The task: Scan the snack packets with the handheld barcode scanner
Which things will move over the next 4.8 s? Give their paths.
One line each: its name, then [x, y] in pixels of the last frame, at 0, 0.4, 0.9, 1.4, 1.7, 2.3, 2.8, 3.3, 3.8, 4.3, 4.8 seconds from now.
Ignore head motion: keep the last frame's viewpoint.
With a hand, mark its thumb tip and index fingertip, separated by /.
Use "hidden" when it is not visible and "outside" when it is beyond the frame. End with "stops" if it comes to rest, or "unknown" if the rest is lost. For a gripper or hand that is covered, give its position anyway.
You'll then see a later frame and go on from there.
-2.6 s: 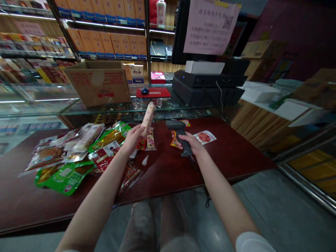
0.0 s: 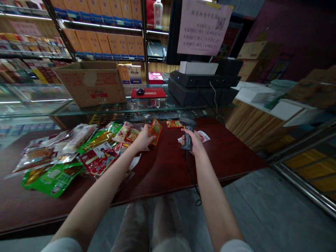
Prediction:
handheld barcode scanner: [188, 133] [186, 134] [175, 140] [180, 136] [202, 133] [179, 136] [195, 133] [181, 138] stops
orange snack packet: [154, 131] [134, 124] [132, 125] [130, 125] [115, 119] [110, 132] [113, 132] stops
long nougat bar packet: [191, 151] [191, 151] [191, 151] [191, 151] [191, 151] [173, 156] [161, 136] [149, 126] [147, 129] [135, 119] [108, 127]
white and red snack packet: [203, 137] [203, 137] [203, 137] [203, 137] [203, 137] [169, 145] stops
left hand: [156, 138]/[152, 129] [133, 130]/[132, 119] [129, 124]/[130, 119] [128, 123]/[129, 119] [115, 124]/[114, 118] [139, 134]/[142, 126] [158, 143]/[156, 139] [142, 130]/[150, 132] [141, 131]/[147, 134] [135, 128]/[133, 122] [116, 131]/[110, 128]
right hand: [184, 129]/[183, 129] [183, 131]/[180, 130] [172, 141]/[170, 138] [178, 136]/[176, 134] [199, 130]/[196, 129] [178, 133]/[174, 133] [193, 130]/[189, 130] [177, 138]/[178, 138] stops

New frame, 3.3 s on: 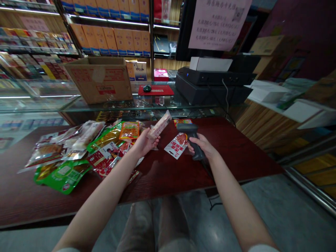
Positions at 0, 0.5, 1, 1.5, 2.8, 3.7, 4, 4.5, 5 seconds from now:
long nougat bar packet: [160, 125] [159, 128] [147, 117] [118, 125] [115, 130] [115, 130] [115, 130] hidden hidden
white and red snack packet: [177, 145] [177, 145] [177, 145] [177, 145] [153, 136] [154, 133] [154, 133] [123, 124] [119, 128]
small red-edged snack packet: [182, 121] [182, 121] [182, 121] [182, 121] [182, 121] [182, 121] [182, 121] [180, 123] [175, 130]
left hand: [150, 129]/[159, 131] [150, 130]/[156, 133] [144, 126]/[142, 120] [125, 129]/[119, 126] [142, 137]/[148, 127] [148, 137]/[149, 133] [148, 137]/[149, 133] [132, 130]/[125, 123] [144, 132]/[144, 128]
right hand: [188, 138]/[188, 139] [186, 138]/[187, 139] [188, 137]/[189, 138] [188, 137]/[190, 139] [195, 137]/[191, 135] [189, 140]/[186, 138] [190, 140]/[188, 138] [188, 126]/[190, 127] [185, 134]/[185, 134]

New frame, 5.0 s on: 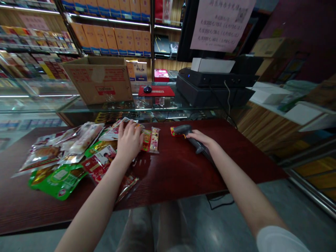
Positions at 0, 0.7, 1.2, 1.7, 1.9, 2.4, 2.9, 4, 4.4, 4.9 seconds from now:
handheld barcode scanner: [192, 139] [197, 139] [202, 136] [184, 141] [179, 144] [180, 145] [187, 141] [186, 142] [186, 142] [181, 143]
small red-edged snack packet: [176, 132] [182, 139] [161, 122] [132, 123] [134, 124] [140, 124] [144, 132] [144, 141] stops
large red and clear snack stick packet: [105, 167] [105, 167] [105, 167] [105, 167] [105, 167] [105, 167] [105, 167] [101, 182] [103, 133] [131, 136]
left hand: [145, 135]/[145, 130] [174, 146]/[173, 142] [156, 131]/[158, 125] [141, 124]/[141, 126] [142, 125]/[144, 126] [146, 124]/[148, 128] [142, 128]/[144, 126] [110, 210]/[121, 187] [111, 158]/[116, 138] [148, 141]/[146, 132]
right hand: [186, 136]/[186, 136] [195, 136]/[192, 134] [202, 133]/[196, 132] [182, 139]/[177, 138] [176, 143]/[171, 142] [178, 146]/[173, 144] [185, 138]/[179, 136] [184, 138]/[180, 137] [184, 139]/[181, 138] [182, 138]/[177, 138]

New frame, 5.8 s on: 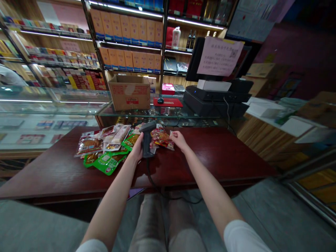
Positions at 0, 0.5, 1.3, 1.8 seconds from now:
handheld barcode scanner: [146, 137] [147, 140] [170, 140] [170, 146]
large red and clear snack stick packet: [163, 138] [165, 129] [205, 131] [204, 130]
left hand: [145, 131]/[154, 137] [142, 131]/[152, 139] [170, 132]/[177, 143] [172, 138]/[177, 147]
right hand: [168, 135]/[170, 133] [164, 133]/[169, 129] [200, 128]/[195, 124] [199, 128]/[193, 124]

